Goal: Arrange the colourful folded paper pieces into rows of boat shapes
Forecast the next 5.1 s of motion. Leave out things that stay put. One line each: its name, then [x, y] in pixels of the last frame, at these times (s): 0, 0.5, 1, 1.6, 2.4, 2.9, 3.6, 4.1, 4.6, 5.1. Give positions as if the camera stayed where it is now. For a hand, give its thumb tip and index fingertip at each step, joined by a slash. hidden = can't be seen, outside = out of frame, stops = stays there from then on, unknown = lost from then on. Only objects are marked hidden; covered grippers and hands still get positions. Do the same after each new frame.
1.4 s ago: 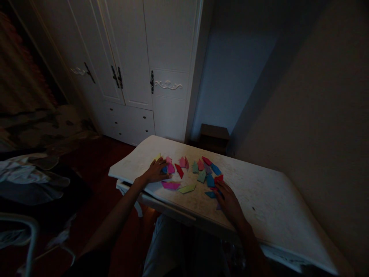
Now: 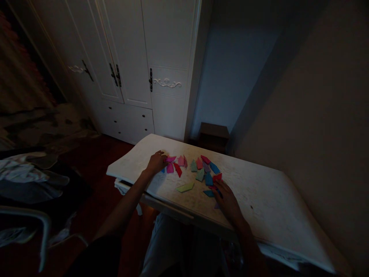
bright blue paper boat: [214, 168] [214, 168] [214, 168] [214, 168] [212, 164] [231, 190] stops
purple paper boat: [207, 168] [207, 168] [207, 168] [207, 168] [207, 168] [202, 162] [209, 168] [216, 173] [233, 175] [223, 177]
red paper boat: [217, 178] [217, 178] [217, 178] [217, 178] [210, 171] [208, 174] stops
left hand: [168, 162]/[168, 159] [170, 171]/[169, 161] [170, 168]/[170, 158] [169, 168]/[171, 159] [200, 193]/[200, 180] [200, 196]/[202, 184] [198, 185]/[199, 175] [196, 178]/[195, 172] [196, 170]/[194, 167] [195, 177]/[199, 168]
right hand: [213, 189]/[211, 183] [213, 190]/[211, 183] [213, 190]/[212, 183] [213, 190]/[211, 183] [203, 182]/[202, 174] [200, 165]/[197, 156] [208, 173]/[207, 170] [214, 175]/[213, 166] [230, 175]/[231, 169] [218, 176]/[222, 168]

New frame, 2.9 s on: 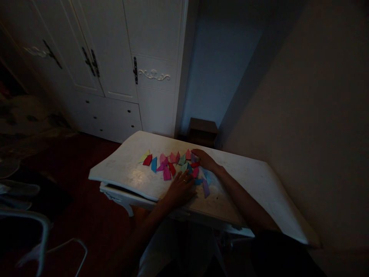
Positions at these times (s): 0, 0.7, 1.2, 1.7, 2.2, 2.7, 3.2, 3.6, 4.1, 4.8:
salmon pink paper boat: [189, 155] hidden hidden hidden hidden [214, 170] [215, 170] [213, 169] [234, 172] [235, 185]
purple paper boat: [194, 158] [203, 164] [209, 168] [224, 169] [213, 172] [206, 173] [199, 175] stops
left hand: [195, 192]/[196, 181] [192, 182]/[192, 172] [190, 175]/[188, 169] [190, 167]/[187, 164] [188, 174]/[192, 165] [189, 175]/[191, 168] [184, 171]/[184, 158] [178, 168]/[177, 159] [180, 166]/[178, 158] [214, 190]/[213, 178]
right hand: [193, 161]/[189, 153] [201, 169]/[200, 166] [207, 170]/[206, 162] [222, 169]/[222, 164] [211, 171]/[214, 164] [202, 174]/[205, 164] [206, 174]/[207, 164] [207, 171]/[208, 162] [229, 172]/[231, 166] [233, 189]/[231, 179]

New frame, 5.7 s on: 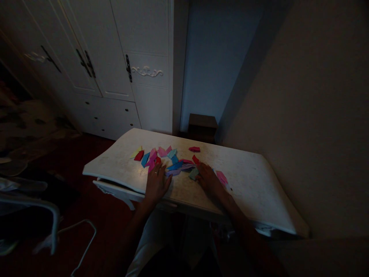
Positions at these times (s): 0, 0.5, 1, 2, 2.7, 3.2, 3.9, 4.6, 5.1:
bright blue paper boat: [211, 176] [211, 176] [211, 176] [211, 176] [211, 177] [196, 166] stops
salmon pink paper boat: [221, 177] [221, 177] [221, 177] [221, 177] [219, 175] [213, 169] [205, 160] [178, 165] [178, 165]
pale green paper boat: [193, 174] [188, 176] [181, 168] hidden [186, 169] stops
left hand: [170, 176]/[167, 166] [162, 178]/[161, 170] [159, 178]/[160, 175] [157, 179]/[160, 175] [186, 175]/[189, 169] [186, 171]/[187, 165] [183, 168]/[184, 168] [172, 160]/[173, 164] [173, 160]/[174, 164]
right hand: [197, 177]/[194, 165] [192, 179]/[189, 170] [183, 171]/[182, 161] [187, 166]/[184, 162] [214, 177]/[217, 167] [198, 167]/[199, 160] [208, 162]/[206, 159] [187, 158]/[187, 156] [177, 166]/[179, 162]

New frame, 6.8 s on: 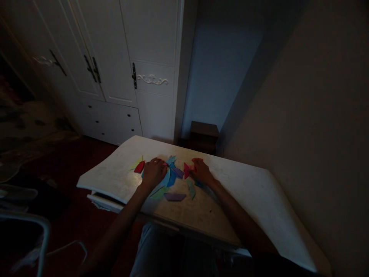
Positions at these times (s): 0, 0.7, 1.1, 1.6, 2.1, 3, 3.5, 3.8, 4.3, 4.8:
blue paper boat: [145, 173] [145, 173] [145, 173] [145, 173] [145, 173] [141, 168] [145, 179] [142, 184] stops
left hand: [167, 168]/[166, 166] [167, 162]/[167, 155] [157, 165]/[159, 154] [151, 162]/[152, 160] [153, 156]/[149, 151] [148, 173]/[140, 162] [147, 185]/[149, 176] [144, 180]/[146, 174] [146, 182]/[146, 178] [137, 177]/[141, 168]
right hand: [189, 169]/[191, 161] [177, 159]/[169, 156] [178, 160]/[175, 158] [169, 157]/[168, 154] [175, 167]/[172, 162] [167, 167]/[166, 157] [182, 180]/[178, 173] [183, 176]/[179, 173] [202, 180]/[198, 175] [224, 200]/[221, 193]

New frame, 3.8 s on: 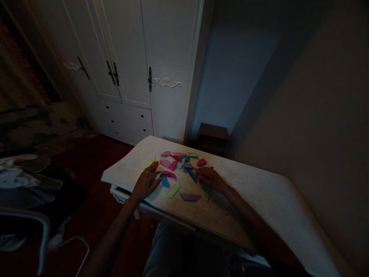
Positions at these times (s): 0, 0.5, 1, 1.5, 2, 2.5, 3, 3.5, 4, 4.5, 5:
left hand: [161, 178]/[163, 172] [163, 180]/[162, 176] [155, 174]/[158, 166] [178, 191]/[180, 185] [216, 208]/[213, 211] [223, 211]/[219, 215] stops
right hand: [198, 177]/[194, 173] [218, 182]/[213, 176] [241, 204]/[237, 197] [240, 204]/[237, 197] [242, 203]/[237, 198] [245, 205]/[239, 201] [252, 202]/[249, 207] [249, 203]/[250, 216] stops

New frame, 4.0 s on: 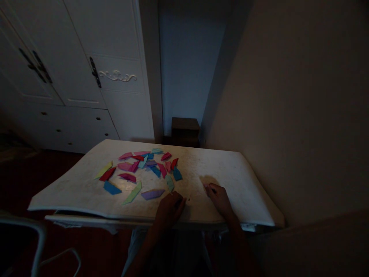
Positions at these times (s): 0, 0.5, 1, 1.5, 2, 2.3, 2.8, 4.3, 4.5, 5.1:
bright blue paper boat: [177, 175] [177, 175] [177, 175] [177, 175] [178, 173] [179, 175] [199, 171] [239, 155] stops
left hand: [184, 199]/[183, 204] [184, 198]/[182, 204] [184, 199]/[183, 204] [184, 198]/[182, 203] [183, 199]/[182, 204] [184, 200]/[183, 204] [184, 198]/[182, 204] [183, 198]/[182, 202] [184, 198]/[183, 203] [139, 171]/[140, 176]
right hand: [206, 184]/[208, 196] [205, 185]/[208, 196] [205, 185]/[209, 196] [197, 183]/[198, 187] [174, 178]/[180, 173] [179, 180]/[180, 175] [198, 177]/[200, 166] [225, 162]/[225, 161] [208, 166]/[209, 170] [185, 175]/[188, 182]

